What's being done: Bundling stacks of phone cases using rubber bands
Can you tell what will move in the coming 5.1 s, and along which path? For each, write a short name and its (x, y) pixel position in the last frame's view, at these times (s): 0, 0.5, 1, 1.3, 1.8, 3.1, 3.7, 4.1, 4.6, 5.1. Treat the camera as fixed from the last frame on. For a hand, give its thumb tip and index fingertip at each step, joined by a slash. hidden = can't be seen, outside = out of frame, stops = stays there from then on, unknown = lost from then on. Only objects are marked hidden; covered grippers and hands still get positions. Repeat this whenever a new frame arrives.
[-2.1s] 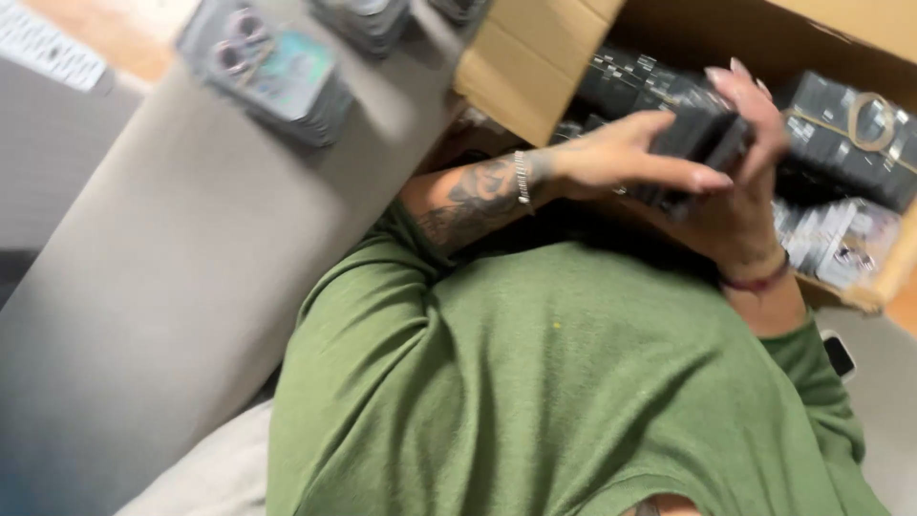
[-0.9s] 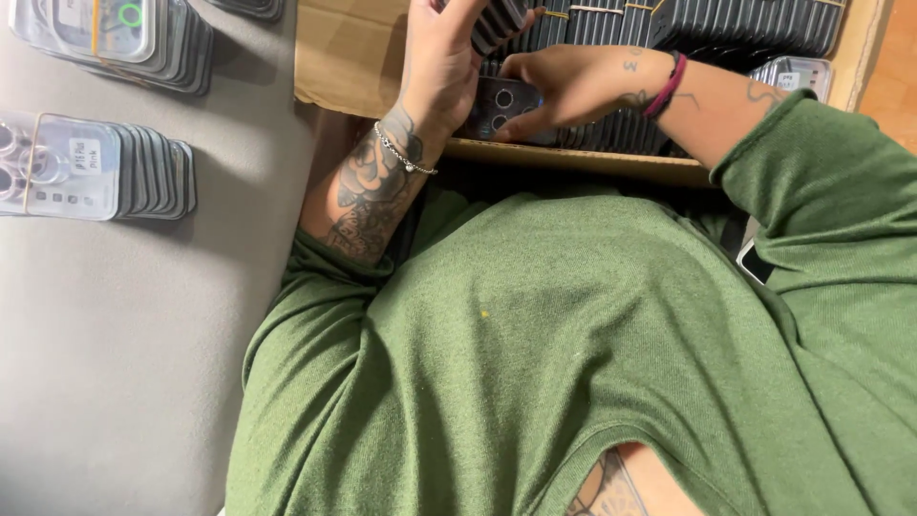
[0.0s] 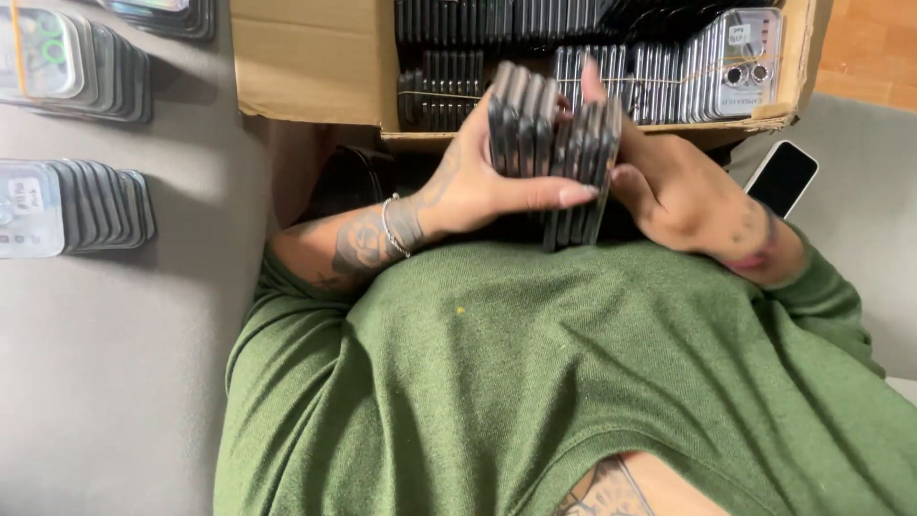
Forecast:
stack of black cases: (553, 155) (607, 201) (589, 210) (583, 227) (573, 237) (570, 235) (573, 167) (565, 146) (538, 74) (519, 49)
beige rubber band: hidden hidden hidden hidden hidden hidden (667, 35) (700, 38) (524, 100) (477, 87)
left hand: (576, 197)/(558, 110) (555, 273)/(592, 170) (532, 267)/(590, 206) (528, 255)/(574, 237) (519, 307)/(566, 267) (528, 322)/(611, 185) (570, 219)/(574, 95) (555, 173)/(565, 68) (556, 130)/(533, 8) (530, 85)/outside
right hand: (611, 176)/(594, 72) (625, 240)/(631, 147) (598, 260)/(582, 151) (633, 252)/(519, 173) (556, 292)/(502, 222) outside (648, 47)/(639, 21) (655, 117)/(653, 0) (512, 161)/(528, 1) (511, 162)/outside

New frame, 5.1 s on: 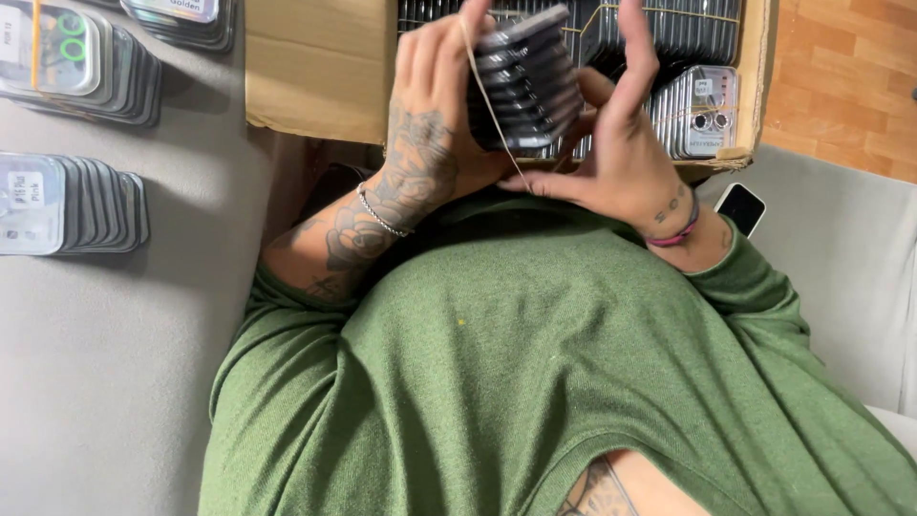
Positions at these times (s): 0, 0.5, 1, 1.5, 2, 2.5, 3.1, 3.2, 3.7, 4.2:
stack of black cases: (521, 83) (438, 24) (454, 100) (525, 110) (577, 165) (607, 195) (618, 167) (603, 157) (577, 142) (611, 201)
beige rubber band: (491, 112) (528, 147) (574, 93) (629, 140) (638, 172) (638, 197) (667, 198) (684, 190) (660, 186) (661, 202)
left hand: (528, 115)/(469, 9) (488, 32)/outside (518, 170)/(489, 56) (544, 176)/(513, 37) (596, 226)/(566, 117) (602, 260)/(586, 164) (612, 235)/(605, 107) (607, 233)/(587, 92) (586, 187)/(575, 88) (588, 252)/(612, 128)
right hand: (508, 183)/(621, 19) (610, 239)/(621, 236) (676, 99)/(666, 12) (587, 245)/(589, 32) (616, 250)/(592, 110) (631, 231)/(615, 137) (715, 231)/(692, 97) (791, 255)/(748, 85) (790, 360)/outside (616, 264)/(625, 112)

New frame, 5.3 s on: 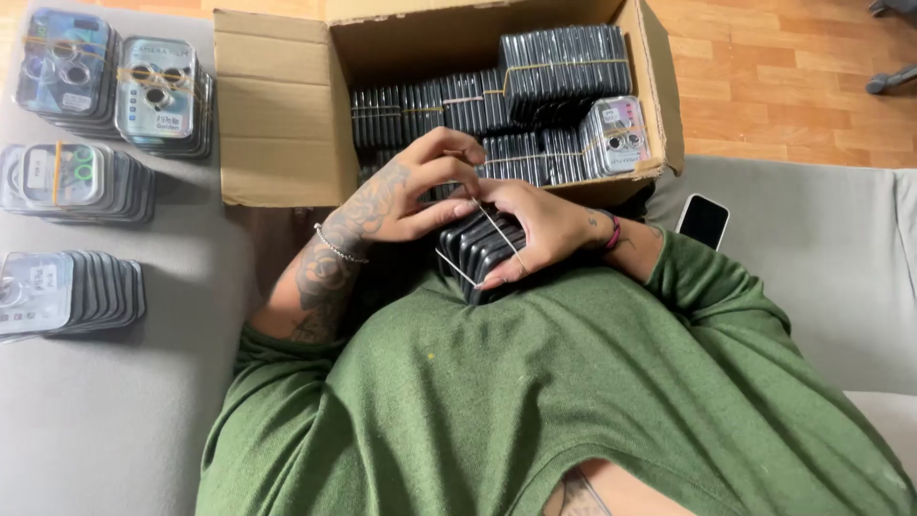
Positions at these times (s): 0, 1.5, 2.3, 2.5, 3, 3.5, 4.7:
stack of black cases: (480, 249) (493, 231) (508, 200) (505, 177) (514, 218) (511, 213) (505, 200)
beige rubber band: (494, 232) (484, 264) (499, 211) (498, 207) (490, 202) (481, 197) (504, 212)
left hand: (467, 202)/(474, 186) (470, 251)/(462, 268) (489, 235)/(512, 188) (505, 233)/(491, 162) (500, 237)/(493, 177) (505, 285)/(474, 117) (499, 248)/(483, 147)
right hand: (485, 278)/(454, 215) (510, 256)/(473, 177) (556, 204)/(498, 130) (553, 202)/(517, 89) (501, 265)/(502, 177) (503, 278)/(491, 245) (499, 264)/(539, 133)

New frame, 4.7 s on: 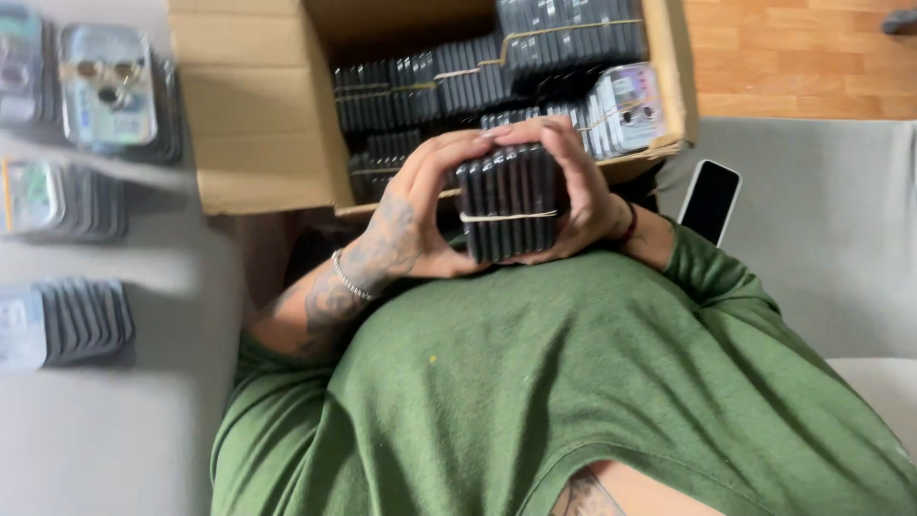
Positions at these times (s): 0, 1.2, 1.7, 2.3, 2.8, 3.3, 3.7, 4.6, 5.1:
stack of black cases: (510, 204) (505, 182) (491, 173) (484, 172) (484, 173) (492, 183) (486, 174) (475, 172) (476, 167)
beige rubber band: (509, 216) (484, 227) hidden hidden hidden (490, 213) (491, 211) hidden hidden
left hand: (505, 255)/(483, 146) (482, 225)/(458, 101) (472, 221)/(461, 110) (490, 226)/(471, 120) (486, 224)/(476, 123) (490, 221)/(495, 149) (477, 208)/(488, 155) (485, 214)/(487, 158) (480, 210)/(439, 83)
right hand: (505, 269)/(547, 131) (500, 221)/(517, 75) (486, 216)/(489, 103) (478, 214)/(483, 144) (475, 220)/(483, 160) (508, 238)/(486, 159) (515, 212)/(497, 162) (504, 208)/(499, 153) (497, 200)/(489, 144)

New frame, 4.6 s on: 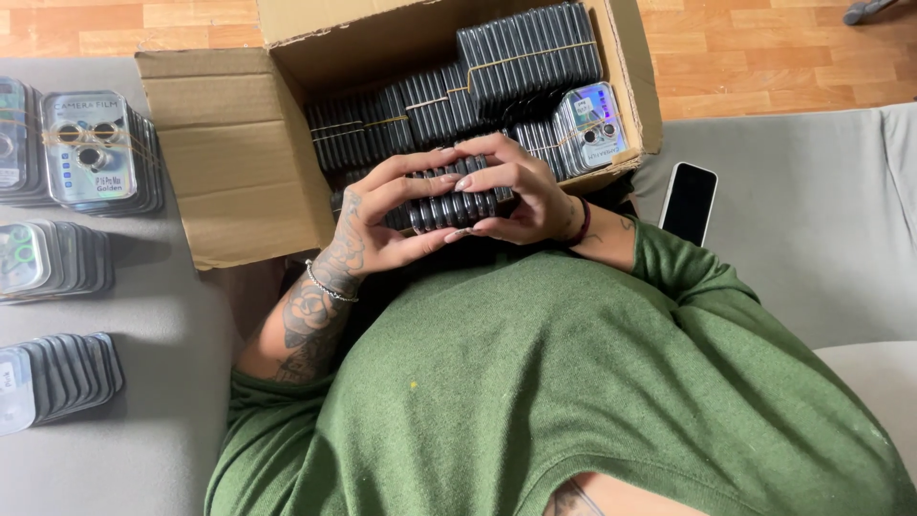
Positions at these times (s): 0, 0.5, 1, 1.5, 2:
stack of black cases: (444, 198) (445, 193) (445, 199) (433, 181) (437, 177)
left hand: (457, 236)/(454, 185) (452, 233)/(403, 119) (450, 243)/(430, 159) (412, 191)/(399, 116) (473, 236)/(398, 140)
right hand: (477, 229)/(466, 178) (466, 223)/(454, 171) (470, 229)/(455, 158) (467, 223)/(441, 116) (464, 229)/(468, 145)

